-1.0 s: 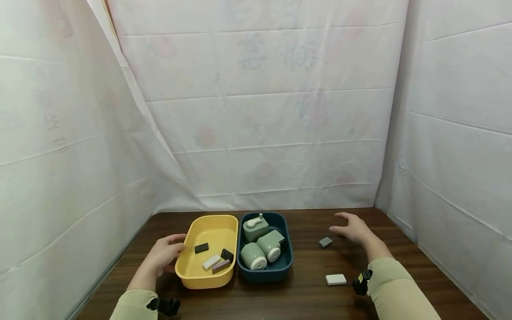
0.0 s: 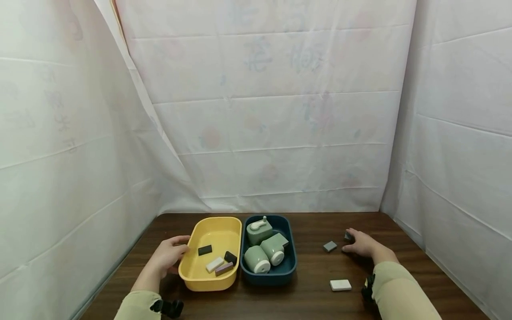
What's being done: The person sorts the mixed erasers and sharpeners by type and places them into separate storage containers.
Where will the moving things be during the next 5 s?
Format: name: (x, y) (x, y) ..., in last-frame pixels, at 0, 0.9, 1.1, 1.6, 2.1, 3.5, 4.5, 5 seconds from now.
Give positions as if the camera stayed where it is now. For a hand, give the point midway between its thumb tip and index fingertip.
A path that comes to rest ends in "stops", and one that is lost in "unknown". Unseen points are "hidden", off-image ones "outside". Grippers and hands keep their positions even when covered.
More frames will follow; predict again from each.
gray eraser: (348, 236) (351, 243) (351, 243) (350, 243) (348, 240) (332, 229) (310, 223) (298, 221)
right hand: (339, 240) (344, 245) (345, 246) (344, 246) (343, 242) (326, 230) (303, 223) (291, 222)

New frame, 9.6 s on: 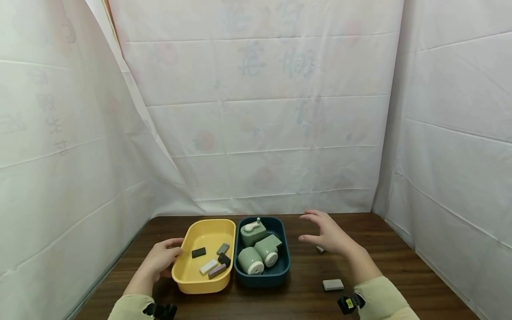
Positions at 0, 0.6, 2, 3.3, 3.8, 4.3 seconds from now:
white eraser: (333, 284) (333, 284) (332, 285) (332, 284) (331, 279) (328, 269)
right hand: (293, 229) (311, 248) (330, 284) (333, 287) (331, 282) (327, 273)

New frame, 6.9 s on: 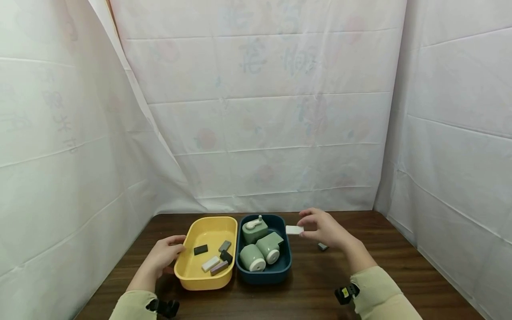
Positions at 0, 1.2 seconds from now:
white eraser: (294, 230) (265, 217)
right hand: (292, 233) (263, 220)

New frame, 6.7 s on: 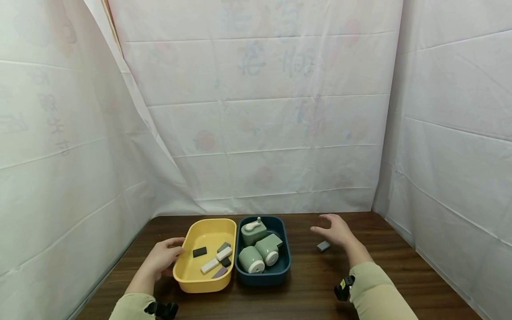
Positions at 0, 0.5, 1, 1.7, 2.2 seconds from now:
right hand: (310, 223) (314, 234) (317, 242) (318, 247) (317, 247)

